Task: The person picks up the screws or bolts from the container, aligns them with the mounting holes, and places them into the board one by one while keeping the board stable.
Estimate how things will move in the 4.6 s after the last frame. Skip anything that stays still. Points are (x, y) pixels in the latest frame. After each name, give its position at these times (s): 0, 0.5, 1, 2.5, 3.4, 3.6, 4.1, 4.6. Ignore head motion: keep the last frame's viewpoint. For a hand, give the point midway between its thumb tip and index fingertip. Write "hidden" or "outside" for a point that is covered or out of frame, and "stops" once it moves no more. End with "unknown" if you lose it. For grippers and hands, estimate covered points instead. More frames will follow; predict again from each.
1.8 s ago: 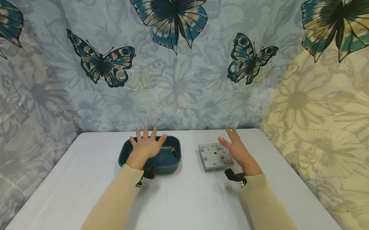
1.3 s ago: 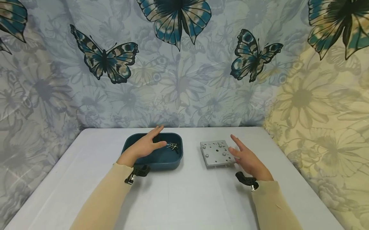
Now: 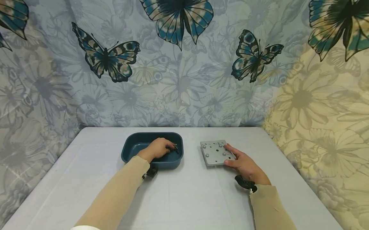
silver bolt: hidden (174, 149) (172, 143) (212, 146) (215, 148) stops
left hand: (178, 150) (179, 154) (178, 145) (217, 146) (221, 148) (220, 149) (221, 150) (221, 140)

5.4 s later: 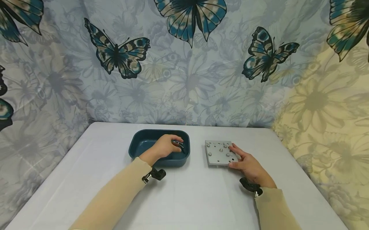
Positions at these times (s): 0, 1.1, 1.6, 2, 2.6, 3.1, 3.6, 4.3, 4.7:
black-headed screw: hidden hidden hidden hidden (183, 151) (182, 145) (183, 141) (201, 140) (214, 151)
left hand: (187, 146) (190, 152) (190, 153) (189, 156) (189, 156) (189, 146) (190, 143) (210, 141) (222, 151)

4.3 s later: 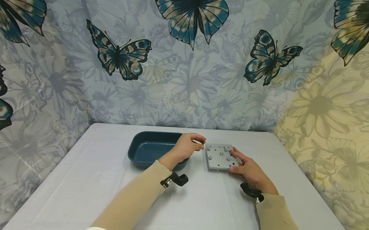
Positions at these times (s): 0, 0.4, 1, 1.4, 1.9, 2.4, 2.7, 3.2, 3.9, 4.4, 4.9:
black-headed screw: (202, 143) (214, 155) (218, 160) (219, 162) (219, 163) stops
left hand: (210, 145) (223, 155) (226, 160) (226, 162) (226, 163) (219, 146) (196, 130) (181, 145) (181, 152) stops

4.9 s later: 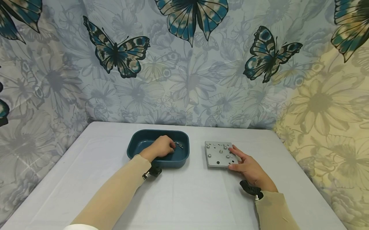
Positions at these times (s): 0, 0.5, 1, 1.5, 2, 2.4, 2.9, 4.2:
small silver screw: (174, 148) (174, 141) (179, 142) (198, 144) (223, 154) (227, 157) (229, 160) (226, 162)
left hand: (180, 151) (181, 144) (185, 142) (205, 143) (229, 155) (234, 157) (236, 159) (194, 131)

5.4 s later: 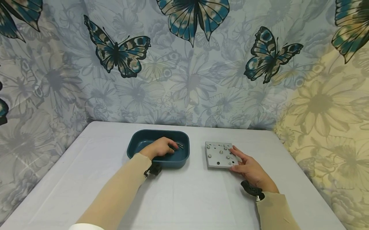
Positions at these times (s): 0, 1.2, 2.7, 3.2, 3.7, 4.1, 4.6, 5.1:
silver screw: hidden (174, 148) (172, 143) (181, 138) (193, 136) (205, 139) (214, 145) (216, 145)
left hand: (180, 151) (179, 150) (178, 145) (186, 137) (198, 135) (211, 139) (220, 143) (223, 144)

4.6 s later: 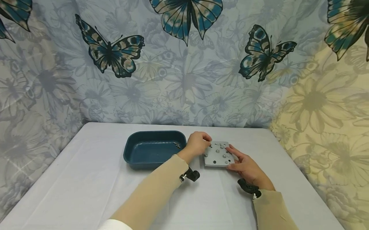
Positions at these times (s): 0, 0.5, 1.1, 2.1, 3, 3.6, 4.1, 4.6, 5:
silver screw: hidden hidden hidden hidden hidden (179, 150) (178, 148) (177, 141) (182, 139)
left hand: (216, 142) (219, 143) (218, 143) (184, 144) (186, 150) (185, 152) (186, 150) (183, 140) (189, 137)

